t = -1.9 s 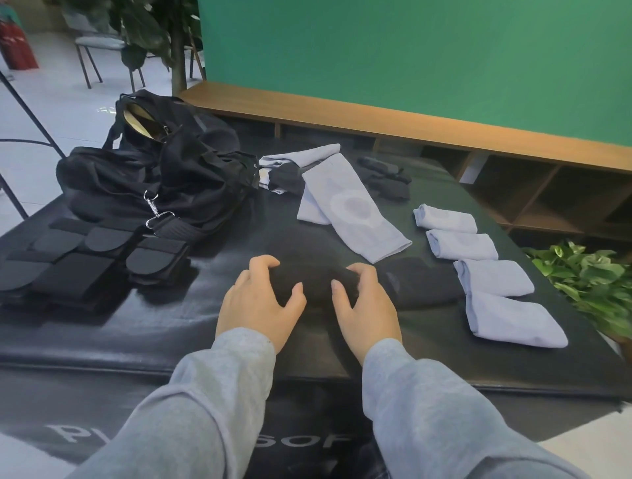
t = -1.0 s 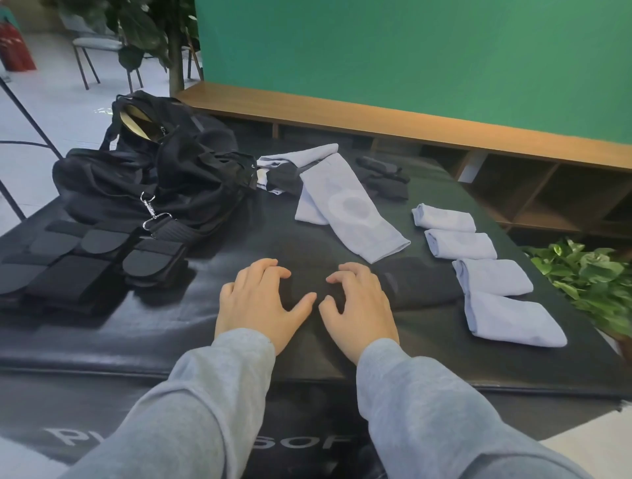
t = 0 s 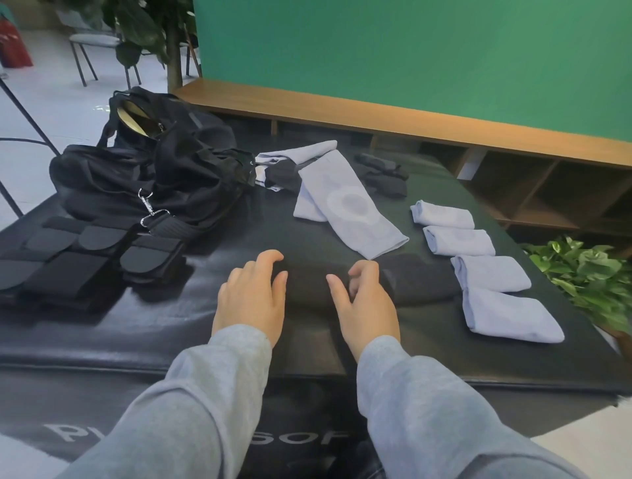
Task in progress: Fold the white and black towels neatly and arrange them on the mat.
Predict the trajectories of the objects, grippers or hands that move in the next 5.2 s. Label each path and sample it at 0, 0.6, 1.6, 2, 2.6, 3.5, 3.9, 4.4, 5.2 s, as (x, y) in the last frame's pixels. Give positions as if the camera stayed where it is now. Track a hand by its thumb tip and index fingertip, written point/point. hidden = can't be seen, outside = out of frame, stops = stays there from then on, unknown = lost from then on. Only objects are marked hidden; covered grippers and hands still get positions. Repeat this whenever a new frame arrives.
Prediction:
black folded towel: (312, 283) (315, 281) (427, 270) (398, 271) (402, 273) (433, 271) (427, 270) stops
white cloth with ring pattern: (351, 203) (351, 203) (351, 203) (351, 203) (350, 203) (318, 241) (311, 248) (311, 246) (310, 251)
white cloth with ring pattern: (308, 205) (308, 205) (308, 205) (308, 205) (308, 205) (281, 213) (263, 228) stops
left hand: (279, 269)/(276, 252) (285, 273)/(294, 249) (407, 285)/(417, 250) (374, 260)/(387, 247) (368, 250)/(362, 241) (270, 275)/(277, 272) (271, 297)/(275, 292) (273, 283)/(284, 275) (266, 271)/(269, 269)
right hand: (332, 272)/(349, 274) (328, 277)/(347, 252) (461, 264)/(450, 238) (402, 266)/(405, 242) (396, 265)/(402, 241) (387, 276)/(383, 255) (329, 298)/(315, 271) (329, 294)/(316, 282) (341, 278)/(337, 280)

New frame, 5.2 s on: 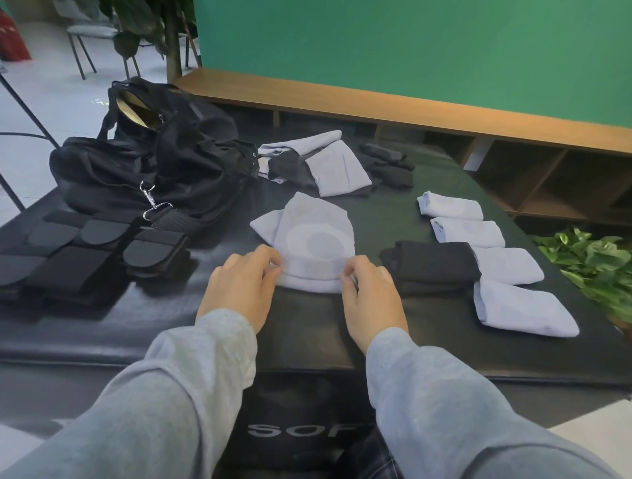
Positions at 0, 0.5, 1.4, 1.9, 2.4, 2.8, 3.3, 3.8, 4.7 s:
white cloth with ring pattern: (316, 244) (322, 240) (334, 241) (328, 248) (325, 253) (322, 256) (315, 262) (316, 259) (323, 263)
white cloth with ring pattern: (266, 226) (266, 226) (294, 216) (279, 216) stops
left hand: (271, 264)/(275, 263) (294, 274)/(290, 239) (287, 231)/(296, 223) (304, 263)/(304, 237) (286, 296)/(300, 267) (293, 285)/(299, 277) (282, 274)/(276, 265) (302, 296)/(298, 263) (284, 275)/(286, 261)
right hand: (348, 271)/(344, 273) (336, 278)/(330, 256) (353, 276)/(348, 280) (348, 282)/(346, 287) (344, 297)/(335, 282) (348, 291)/(343, 271) (355, 279)/(358, 262) (347, 288)/(344, 267) (352, 284)/(349, 275)

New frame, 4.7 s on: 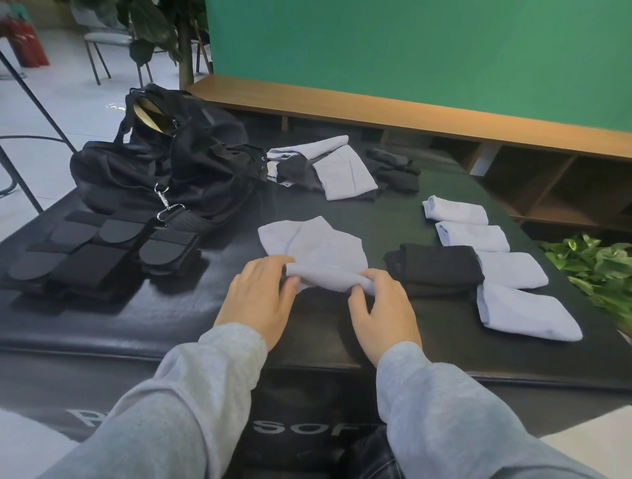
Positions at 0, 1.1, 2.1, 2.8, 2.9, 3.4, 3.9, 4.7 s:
white cloth with ring pattern: (329, 264) (334, 270) (332, 265) (333, 275) (335, 283) (330, 283) (330, 277) (320, 289)
white cloth with ring pattern: (279, 238) (279, 238) (285, 233) (278, 218) stops
left hand: (291, 274)/(293, 261) (294, 271)/(291, 263) (269, 245)/(260, 245) (305, 268)/(300, 246) (304, 275)/(300, 248) (303, 275)/(300, 259) (301, 275)/(304, 244) (295, 309)/(271, 269)
right hand: (356, 285)/(354, 276) (362, 278)/(379, 266) (359, 286)/(354, 256) (360, 285)/(352, 270) (365, 288)/(365, 271) (359, 289)/(361, 267) (359, 290)/(359, 257) (353, 327)/(359, 314)

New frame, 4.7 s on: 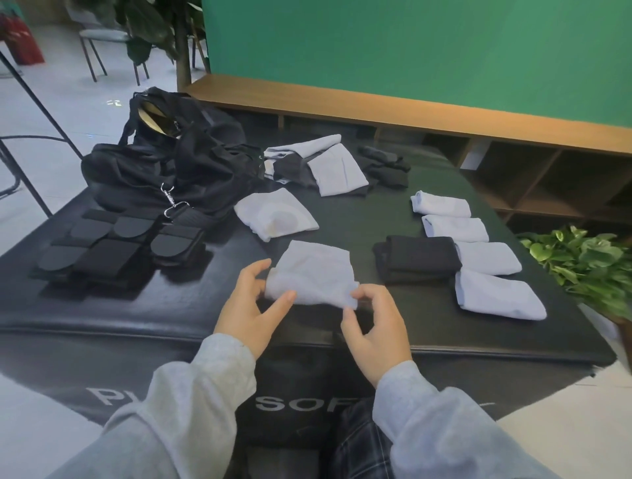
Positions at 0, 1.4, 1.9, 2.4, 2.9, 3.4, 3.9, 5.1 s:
white cloth with ring pattern: (313, 276) (313, 294) (317, 296) (320, 294) (320, 295) (318, 293) stops
left hand: (291, 293)/(270, 259) (275, 304)/(284, 288) (295, 325)/(296, 301) (280, 317)/(292, 296) (287, 289)/(274, 267) (286, 290)/(273, 266) (265, 308)/(295, 298) (291, 328)/(298, 302)
right hand: (342, 308)/(346, 296) (349, 318)/(330, 313) (349, 330)/(331, 293) (339, 333)/(330, 301) (354, 301)/(364, 281) (361, 302)/(350, 284) (363, 332)/(332, 316) (348, 329)/(338, 316)

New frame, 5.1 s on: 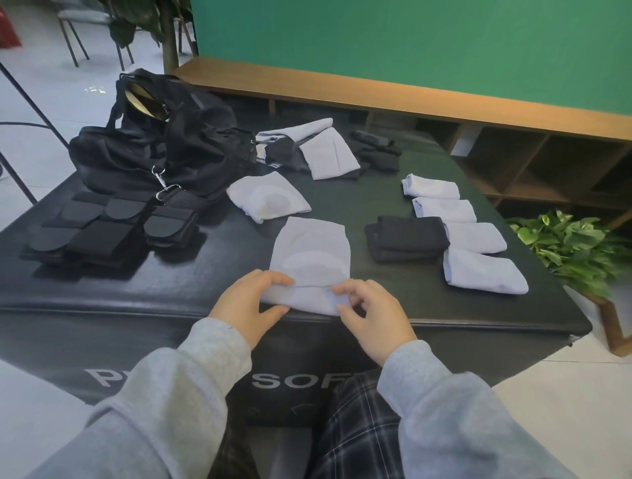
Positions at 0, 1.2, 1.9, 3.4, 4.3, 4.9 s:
white cloth with ring pattern: (309, 270) (311, 270) (308, 268) (333, 273) (457, 200) (443, 175)
left hand: (285, 305)/(291, 280) (284, 271)/(274, 256) (299, 302)/(294, 263) (301, 270)/(315, 238) (425, 199)/(450, 195) (416, 168)/(431, 167)
right hand: (340, 305)/(330, 293) (341, 277)/(344, 269) (324, 296)/(326, 267) (360, 265)/(370, 236) (476, 201)/(476, 198) (464, 175)/(456, 168)

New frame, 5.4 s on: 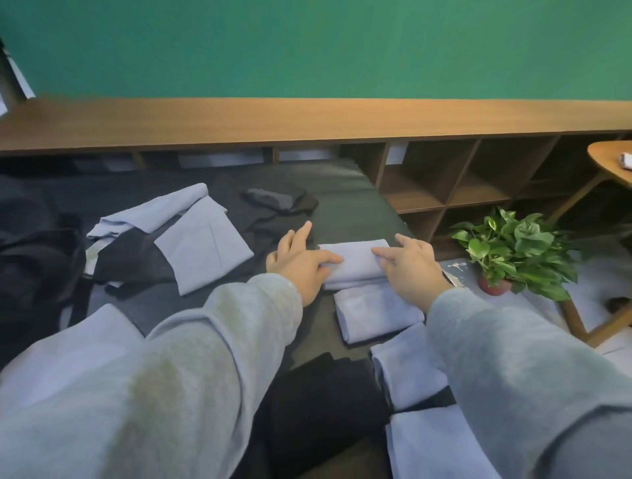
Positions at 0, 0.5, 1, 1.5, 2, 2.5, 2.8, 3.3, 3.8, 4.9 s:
white cloth with ring pattern: (354, 262) (350, 274) stops
white cloth with ring pattern: (69, 356) (69, 356) (69, 356) (96, 377) (143, 414) (165, 426) (146, 430) (185, 407) (193, 392) (155, 418)
left hand: (324, 261)/(344, 256) (101, 353)/(132, 336) outside/(38, 424) (38, 474)/(46, 440) outside/(97, 467) outside (25, 471)/outside (139, 460)/(151, 415) outside/(148, 451) outside
right hand: (384, 254)/(372, 245) (328, 282)/(302, 293) (168, 476)/(154, 462) (177, 468)/(172, 448) (176, 461)/(156, 445) (187, 457)/outside (157, 468)/outside (176, 450)/(190, 458) (183, 463)/(207, 379) outside

